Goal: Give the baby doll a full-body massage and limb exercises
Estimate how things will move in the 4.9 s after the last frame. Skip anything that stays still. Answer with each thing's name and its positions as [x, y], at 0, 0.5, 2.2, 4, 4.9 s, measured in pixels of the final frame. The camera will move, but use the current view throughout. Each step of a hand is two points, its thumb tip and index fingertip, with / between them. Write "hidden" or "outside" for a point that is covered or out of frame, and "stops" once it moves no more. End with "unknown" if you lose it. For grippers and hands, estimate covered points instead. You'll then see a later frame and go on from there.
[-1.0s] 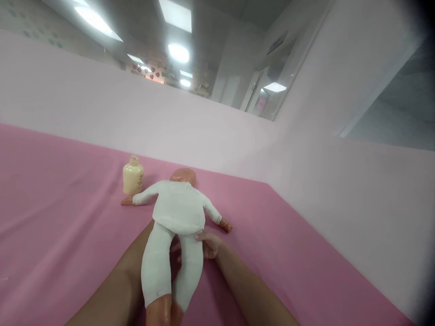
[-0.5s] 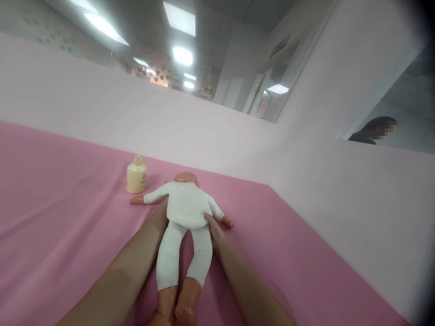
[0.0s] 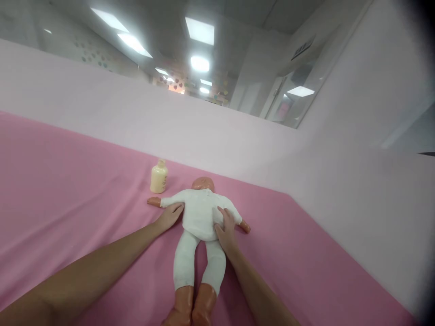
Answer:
left hand: [182, 203]/[184, 212] [187, 210]/[193, 202] [165, 183]/[170, 179] [208, 201]/[214, 196] [205, 217]/[208, 203]
right hand: [217, 224]/[218, 208] [197, 204]/[203, 191] [181, 169]/[187, 163] [208, 191]/[207, 180] [201, 224]/[201, 205]

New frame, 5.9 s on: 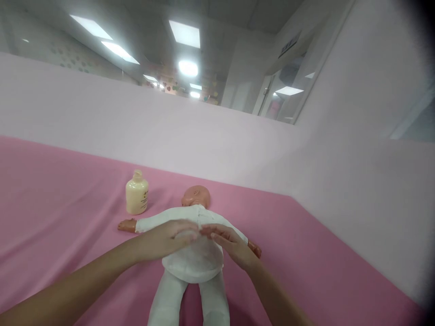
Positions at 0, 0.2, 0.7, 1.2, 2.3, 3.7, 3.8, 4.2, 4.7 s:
left hand: [196, 235]/[202, 229] [190, 219]/[192, 206] [190, 266]/[186, 232] [200, 270]/[204, 272] [184, 271]/[180, 266] [194, 225]/[196, 217] [194, 227]/[195, 218] [188, 248]/[191, 231] [183, 249]/[184, 248]
right hand: [211, 233]/[200, 227] [208, 226]/[210, 211] [200, 262]/[206, 235] [206, 244]/[197, 247] [192, 258]/[193, 265] unknown

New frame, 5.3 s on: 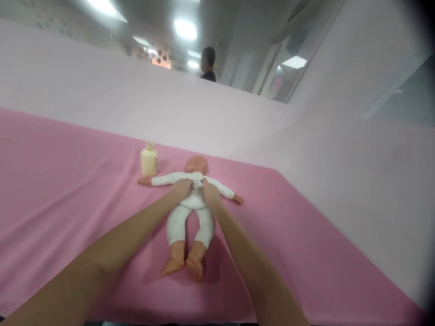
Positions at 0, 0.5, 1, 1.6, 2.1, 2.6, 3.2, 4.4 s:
left hand: [193, 186]/[192, 187] [194, 181]/[191, 181] [190, 183]/[189, 181] [184, 195]/[188, 189] [184, 193]/[184, 186] [184, 193]/[184, 186] [184, 193]/[184, 186] [193, 187]/[194, 186]
right hand: [202, 187]/[201, 182] [200, 179]/[201, 181] [202, 185]/[200, 181] [200, 196]/[201, 188] [206, 198]/[203, 199] [209, 202]/[206, 197] [209, 199]/[206, 199] [206, 197]/[203, 196]

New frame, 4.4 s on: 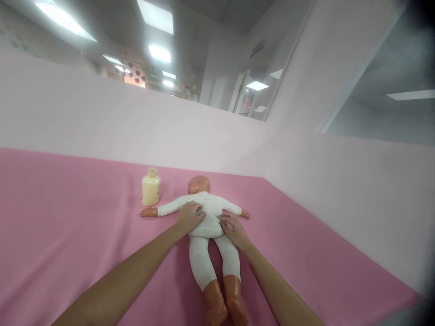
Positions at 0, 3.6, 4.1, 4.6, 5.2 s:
right hand: [221, 222]/[217, 220] [208, 216]/[208, 214] [216, 215]/[208, 214] [208, 202]/[204, 203] [209, 200]/[207, 202]

